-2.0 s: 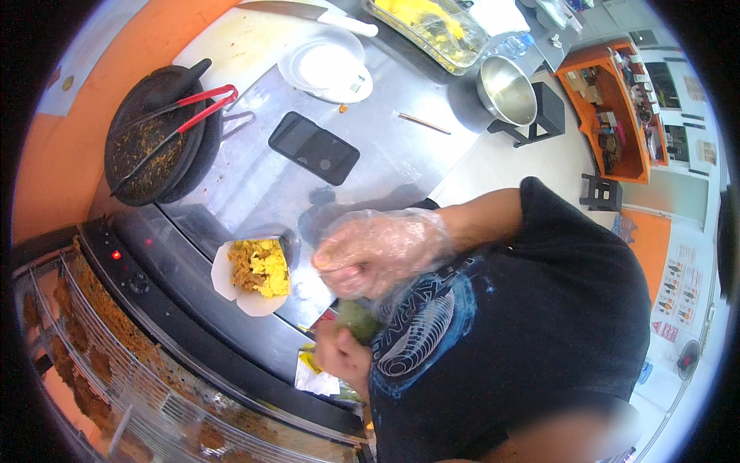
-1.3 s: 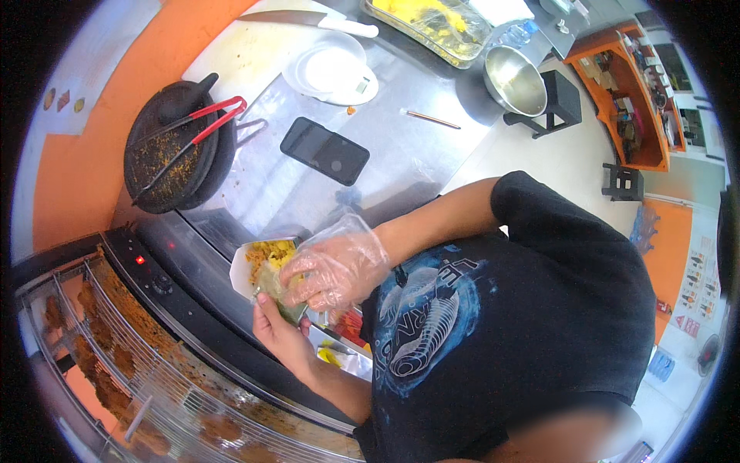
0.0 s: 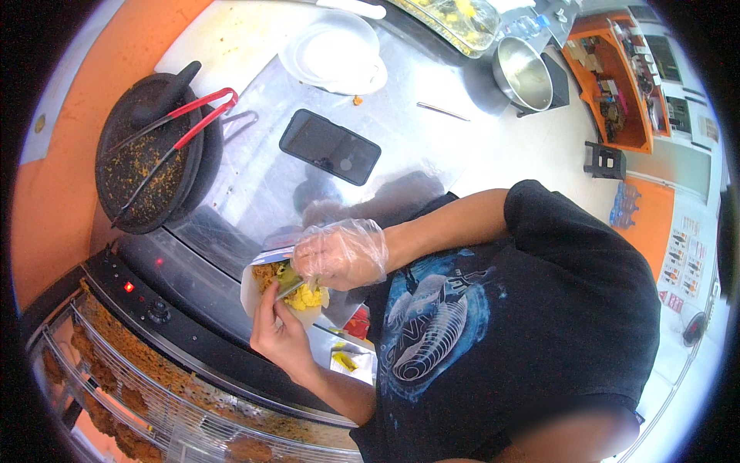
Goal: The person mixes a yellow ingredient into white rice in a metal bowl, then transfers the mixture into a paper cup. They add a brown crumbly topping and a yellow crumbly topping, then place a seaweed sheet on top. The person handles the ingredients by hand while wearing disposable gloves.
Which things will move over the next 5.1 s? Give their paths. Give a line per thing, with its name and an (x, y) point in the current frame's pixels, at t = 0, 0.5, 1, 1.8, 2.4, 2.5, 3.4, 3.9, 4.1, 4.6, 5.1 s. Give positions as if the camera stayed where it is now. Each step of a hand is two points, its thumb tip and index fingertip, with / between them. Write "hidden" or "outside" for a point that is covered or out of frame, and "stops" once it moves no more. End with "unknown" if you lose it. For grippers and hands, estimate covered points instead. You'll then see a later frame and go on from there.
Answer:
clear plastic seaweed packet: (289, 284) (288, 280) (294, 280) (300, 282) (300, 283) (301, 282) (291, 280) (302, 253) (361, 310) (400, 373) (349, 356)
left hand: (275, 299)/(271, 282) (274, 295)/(270, 278) (282, 296)/(275, 279) (285, 298)/(281, 285) (291, 297)/(284, 285) (293, 295)/(285, 283) (289, 300)/(278, 293) (327, 371)/(317, 368) (389, 325)/(364, 327) (406, 374)/(393, 368) (349, 350)/(341, 359)
right hand: (318, 278)/(309, 273) (315, 278)/(306, 271) (313, 278)/(305, 271) (316, 280)/(309, 274) (311, 287)/(301, 281) (310, 283)/(300, 279) (310, 274)/(304, 269) (328, 240)/(336, 228) (369, 289)/(373, 274) (378, 324)/(363, 320) (342, 309)/(333, 318)

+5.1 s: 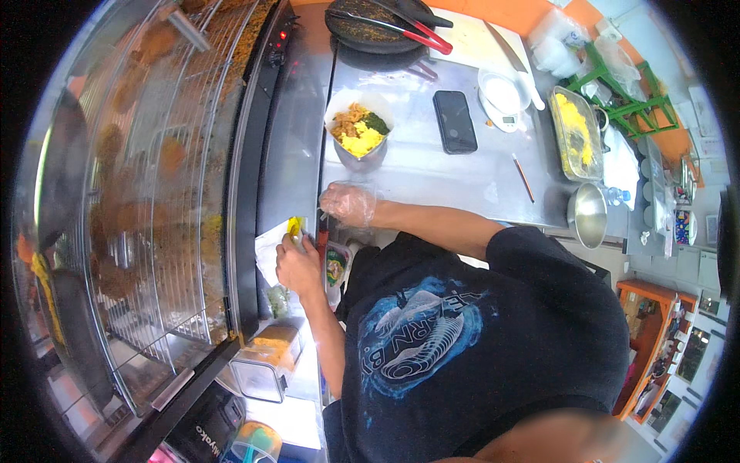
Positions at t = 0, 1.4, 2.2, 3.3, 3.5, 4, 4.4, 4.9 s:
clear plastic seaweed packet: (296, 243) (491, 278) (578, 376) (507, 454) (494, 451) outside outside outside
small yellow wrapper: (294, 227) (510, 272) (571, 385) hidden hidden hidden hidden hidden
left hand: (303, 239)/(289, 238) (504, 279)/(502, 274) (585, 378)/(581, 376) (561, 453)/(559, 451) (553, 441)/(553, 438) (539, 449)/(537, 447) (537, 458)/(536, 457) outside
right hand: (335, 216)/(326, 209) (510, 277)/(497, 278) (572, 385)/(571, 381) (509, 455)/(509, 451) (493, 453)/(495, 448) outside stops

